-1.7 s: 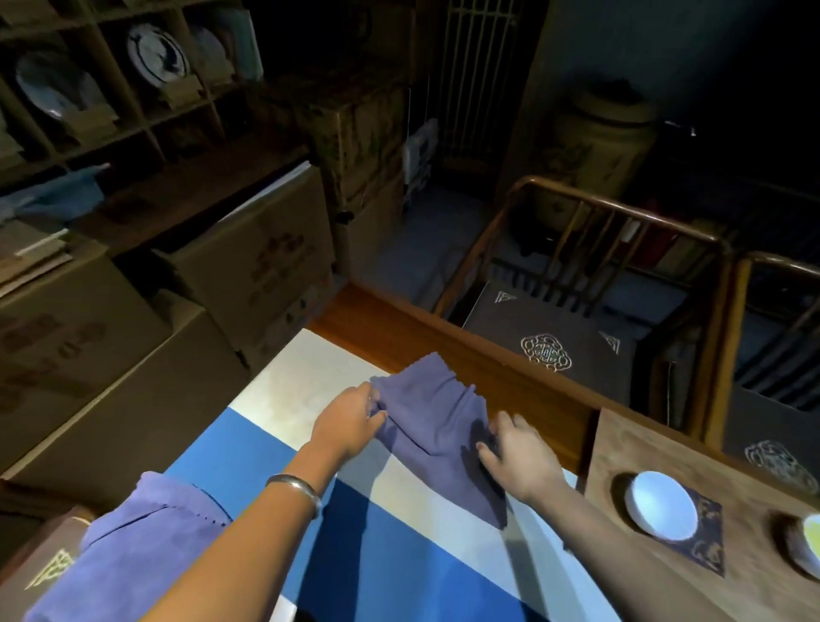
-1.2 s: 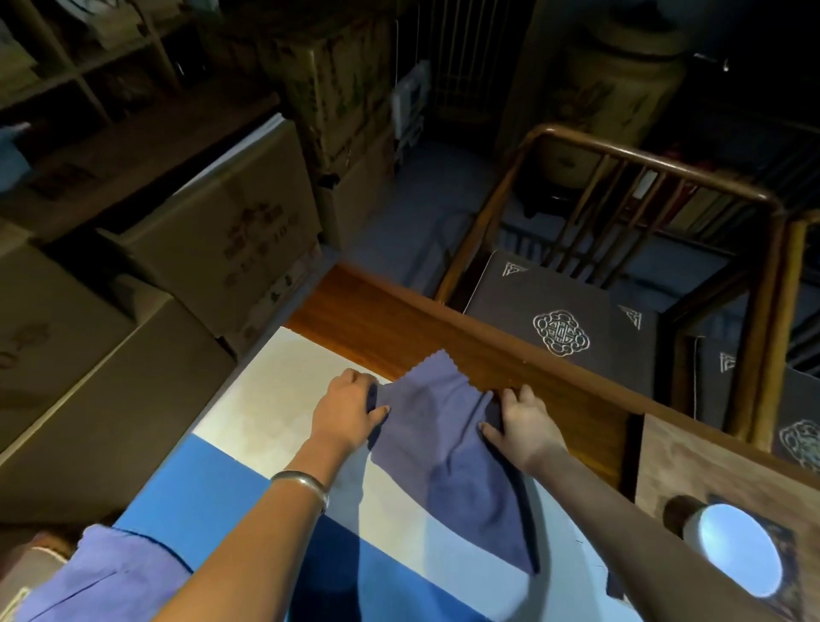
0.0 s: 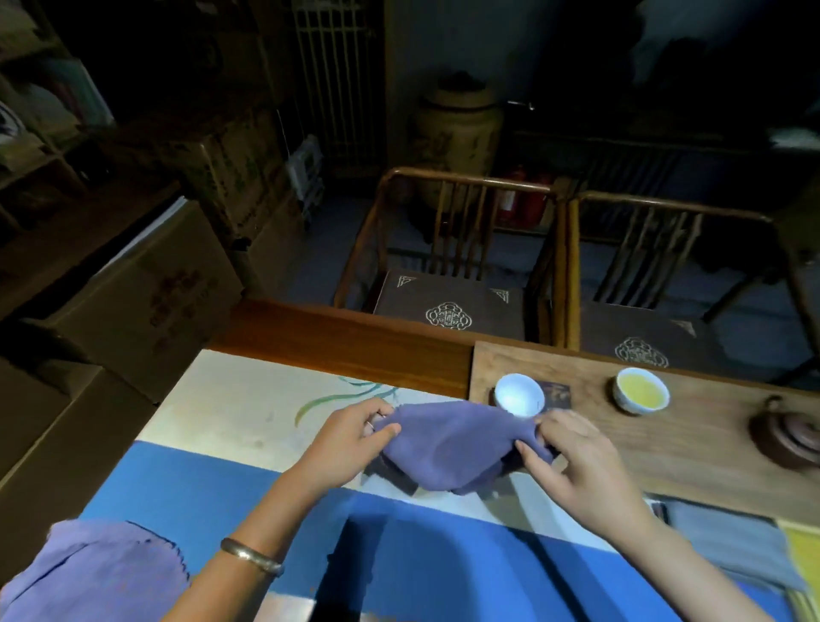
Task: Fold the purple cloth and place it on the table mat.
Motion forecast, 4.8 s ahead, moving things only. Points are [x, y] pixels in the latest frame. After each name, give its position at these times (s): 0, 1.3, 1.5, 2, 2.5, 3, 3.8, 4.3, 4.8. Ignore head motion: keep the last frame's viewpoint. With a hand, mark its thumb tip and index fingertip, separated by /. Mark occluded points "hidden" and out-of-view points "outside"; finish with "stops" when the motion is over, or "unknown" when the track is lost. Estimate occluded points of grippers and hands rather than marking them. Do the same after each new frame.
muted purple cloth: [455, 445] outside outside outside outside outside outside outside outside
left hand: [395, 426]/[396, 429] outside outside [628, 613]/[627, 619] [611, 579]/[622, 597] outside outside outside outside
right hand: [522, 448]/[541, 460] outside outside outside outside outside outside outside outside

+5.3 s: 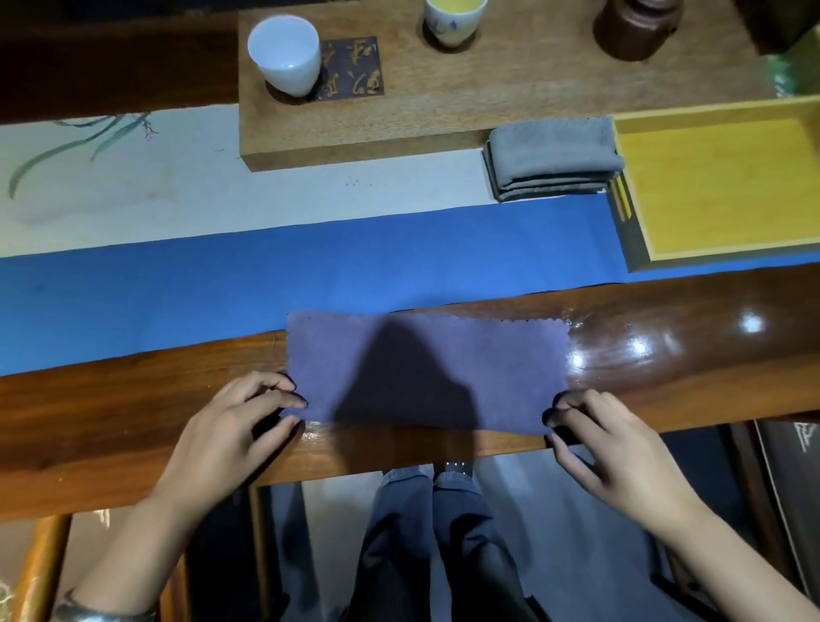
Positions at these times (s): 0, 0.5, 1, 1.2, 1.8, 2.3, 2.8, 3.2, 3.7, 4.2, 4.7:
muted purple cloth: [427, 372] [427, 353] [431, 339] [427, 339] [423, 338] [433, 332] [518, 325] [509, 326] [513, 325] [520, 339] [521, 341]
left hand: [295, 422]/[302, 410] [287, 353]/[291, 358] [295, 314]/[289, 319] [300, 313]/[287, 322] [313, 335]/[288, 340] [405, 324]/[385, 287] [508, 363]/[501, 302] [480, 351]/[487, 333] [448, 358]/[457, 325] [501, 361]/[457, 311] [473, 334]/[455, 312]
right hand: [556, 433]/[554, 426] [572, 374]/[570, 376] [570, 318]/[568, 308] [559, 321]/[560, 313] [467, 346]/[464, 325] [461, 321]/[446, 327] [530, 327]/[513, 320] [524, 305]/[513, 345] [556, 326]/[551, 333] [574, 350]/[589, 367] [567, 344]/[587, 359]

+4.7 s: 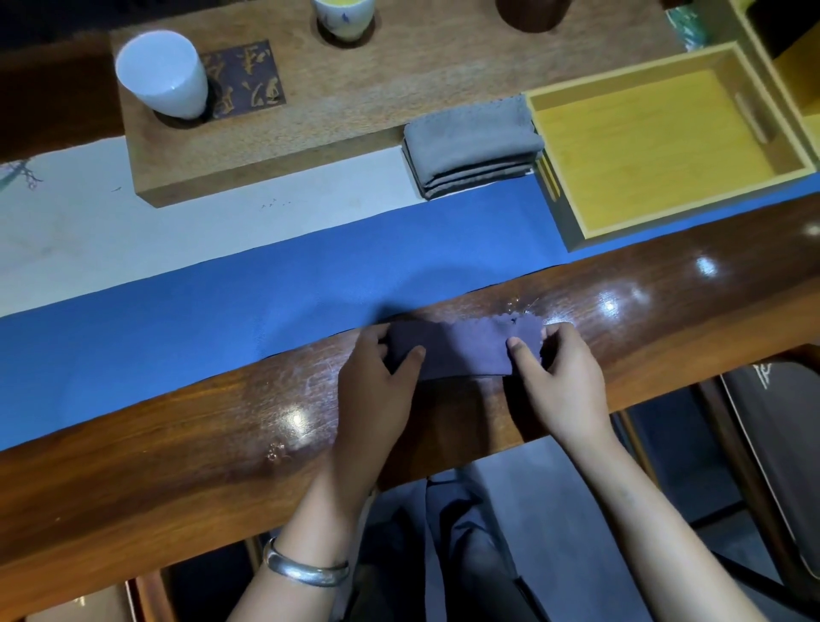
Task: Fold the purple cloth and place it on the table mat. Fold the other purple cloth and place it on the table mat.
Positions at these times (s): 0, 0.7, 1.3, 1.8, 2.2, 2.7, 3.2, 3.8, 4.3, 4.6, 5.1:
muted purple cloth: [464, 348] [484, 259] [481, 121] [472, 142] [475, 120] stops
left hand: [417, 345]/[398, 324] [430, 247]/[429, 227] [424, 120]/[408, 122] [423, 146]/[405, 161] [409, 148]/[394, 165] [191, 264]/[167, 263] outside outside outside outside outside
right hand: [516, 338]/[537, 351] [535, 256]/[512, 247] [534, 99]/[538, 124] [518, 131]/[542, 133] [535, 108]/[553, 98] [318, 188]/[323, 158] outside outside outside outside outside

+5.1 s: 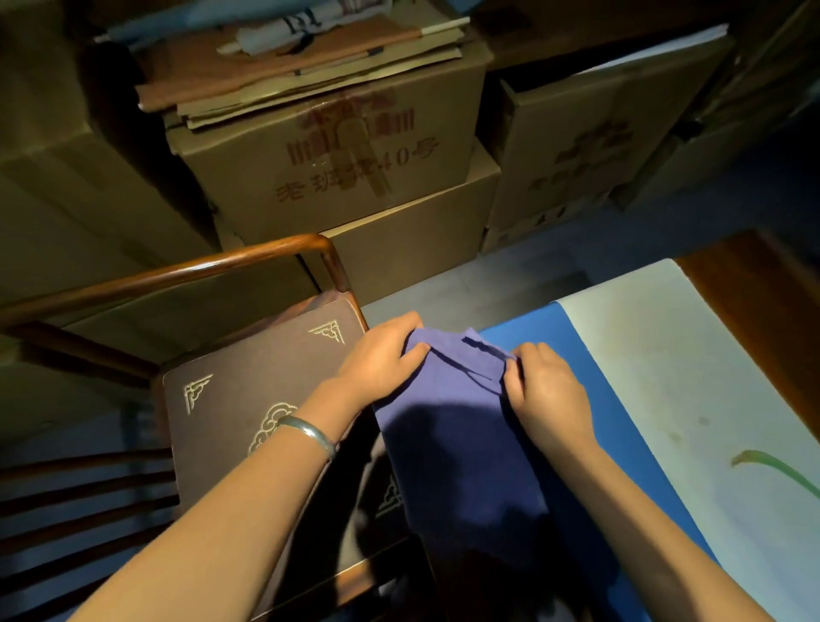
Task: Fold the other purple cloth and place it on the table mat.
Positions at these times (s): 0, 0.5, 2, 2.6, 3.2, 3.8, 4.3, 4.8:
bright purple stitched cloth: [459, 430] [540, 450] hidden outside outside outside outside outside
left hand: [425, 342]/[415, 347] [498, 362]/[486, 379] unknown
right hand: [517, 357]/[522, 373] [754, 477]/[743, 487] unknown

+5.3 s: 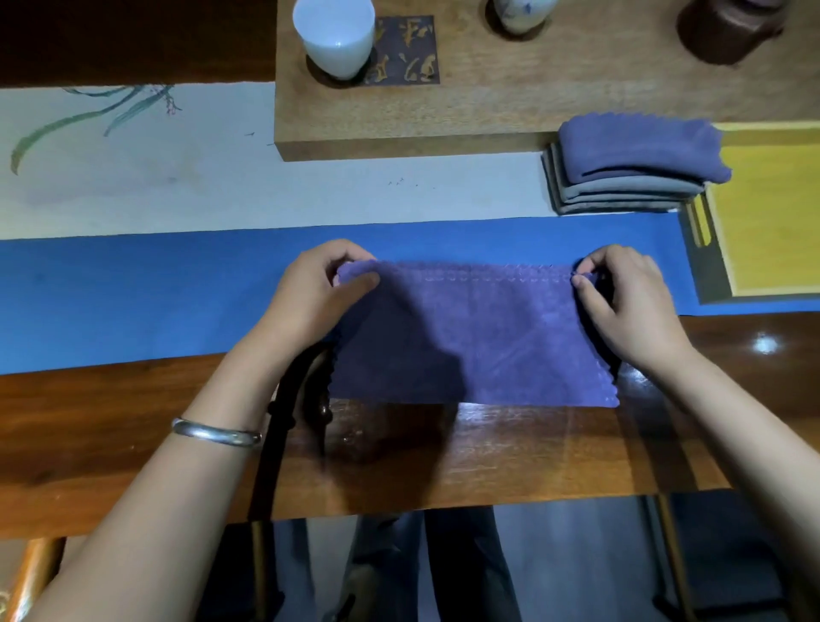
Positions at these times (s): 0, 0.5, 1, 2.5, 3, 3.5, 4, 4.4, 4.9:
bright purple stitched cloth: [471, 333] [471, 331] [473, 322] [471, 320] [473, 388] [466, 368] [462, 368] [462, 367] [469, 368]
left hand: [372, 279]/[375, 273] [366, 274]/[353, 272] [349, 258]/[340, 265] [349, 389]/[358, 376] [329, 413]/[326, 419] [338, 324]/[331, 339] [335, 353]/[319, 350] [376, 358]/[339, 353] [369, 358]/[326, 320]
right hand: [580, 280]/[584, 279] [584, 270]/[587, 271] [586, 257]/[591, 262] [604, 382]/[604, 369] [622, 406]/[625, 410] [602, 347]/[603, 346] [594, 352]/[599, 347] [593, 352]/[598, 348] [609, 359]/[623, 344]

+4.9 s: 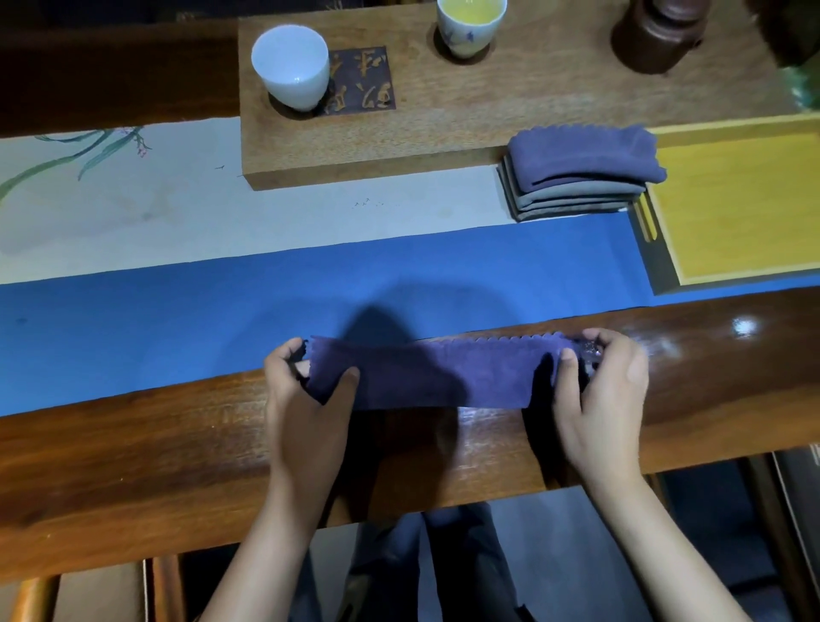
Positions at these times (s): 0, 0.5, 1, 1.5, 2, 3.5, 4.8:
bright purple stitched cloth: [442, 373] [443, 369] [542, 353] [536, 367] [538, 371] [663, 60] [663, 86]
left hand: [347, 373]/[303, 339] [392, 352]/[357, 305] [535, 403]/[528, 323] [494, 371]/[474, 340] [513, 368]/[474, 359] [583, 94]/[573, 99] [436, 222]/[415, 221]
right hand: [570, 354]/[583, 338] [468, 363]/[449, 358] [515, 359]/[505, 356] [583, 375]/[588, 382] [579, 381]/[604, 393] [672, 94]/[663, 120] [543, 166]/[542, 147]

